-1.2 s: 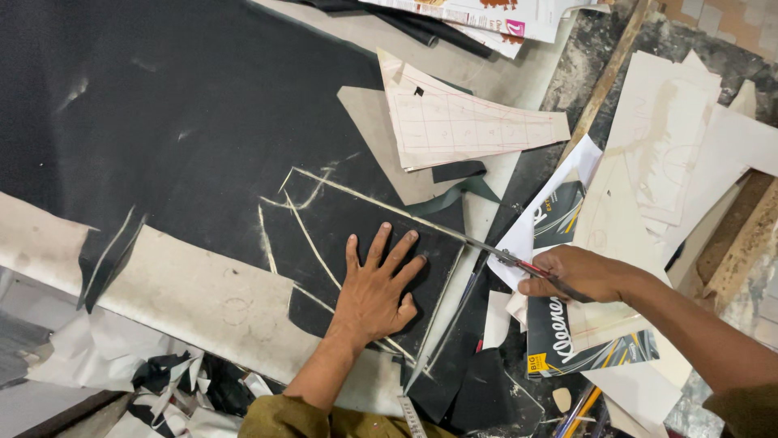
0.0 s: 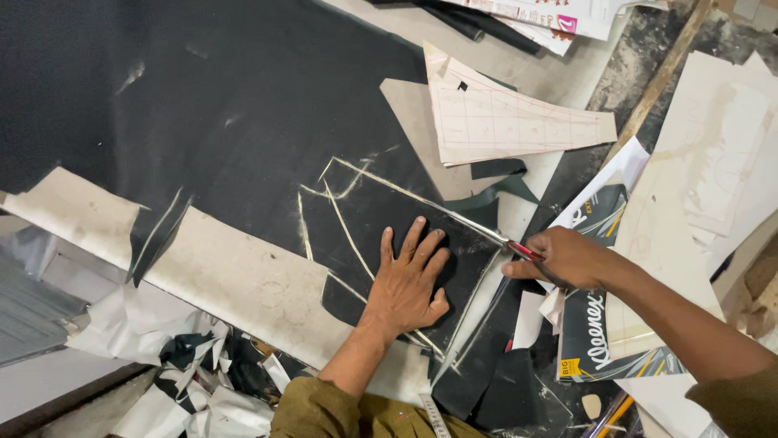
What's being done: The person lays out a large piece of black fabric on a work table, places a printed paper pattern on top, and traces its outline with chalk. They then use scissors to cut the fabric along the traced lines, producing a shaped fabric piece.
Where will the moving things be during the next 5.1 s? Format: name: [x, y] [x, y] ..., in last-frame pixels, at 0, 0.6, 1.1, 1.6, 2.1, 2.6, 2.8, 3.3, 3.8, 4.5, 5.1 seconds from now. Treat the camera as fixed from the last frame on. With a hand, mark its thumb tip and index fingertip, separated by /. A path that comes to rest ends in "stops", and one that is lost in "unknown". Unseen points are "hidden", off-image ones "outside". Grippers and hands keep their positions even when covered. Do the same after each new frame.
large red-handled scissors: [508, 243] [491, 243] [477, 231] [452, 215] [427, 199] [416, 193] [404, 187] [453, 215] [529, 406] [503, 388] outside
left hand: [441, 295]/[443, 254] [438, 297]/[439, 256] [436, 298]/[438, 256] [436, 298]/[439, 254] [435, 296]/[437, 255] [433, 295]/[437, 254] [432, 294]/[436, 253] [434, 288]/[437, 246] [399, 298]/[442, 249] stops
right hand: [508, 277]/[546, 283] [484, 271]/[519, 277] [468, 262]/[506, 260] [449, 247]/[484, 245] [424, 228]/[460, 229] [415, 216]/[452, 224] [401, 212]/[433, 221] [457, 257]/[482, 269] [547, 425]/outside [514, 410]/[543, 433] outside

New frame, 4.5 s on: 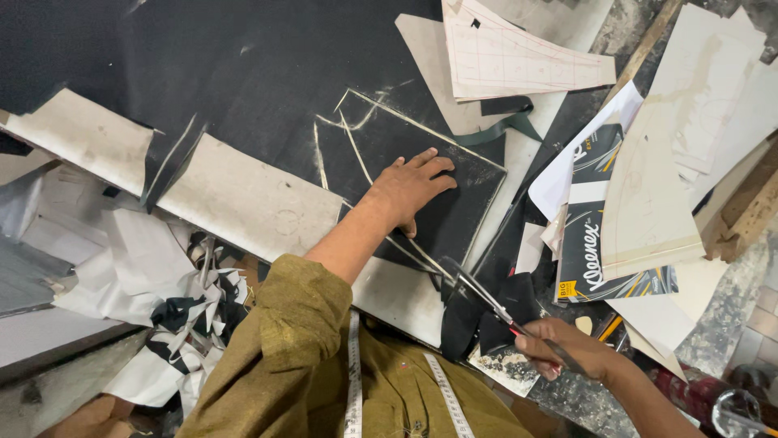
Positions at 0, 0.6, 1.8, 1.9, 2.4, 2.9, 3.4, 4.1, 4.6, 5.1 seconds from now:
large red-handled scissors: [506, 319] [491, 369] [502, 310] [501, 312] [493, 303] [483, 300] [465, 293] [459, 298] [450, 290] [430, 268]
left hand: [406, 232]/[453, 184] [408, 228]/[457, 178] [409, 226]/[456, 175] [409, 226]/[457, 175] [410, 230]/[458, 177] [418, 207]/[457, 182] [415, 203]/[457, 180] [368, 138]/[407, 124] stops
right hand: [517, 336]/[542, 357] [509, 401]/[529, 381] [502, 333]/[530, 349] [501, 337]/[530, 351] [497, 333]/[526, 347] [485, 334]/[516, 344] [470, 312]/[496, 336] [454, 318]/[477, 338] [437, 311]/[458, 327] [416, 283]/[435, 303]

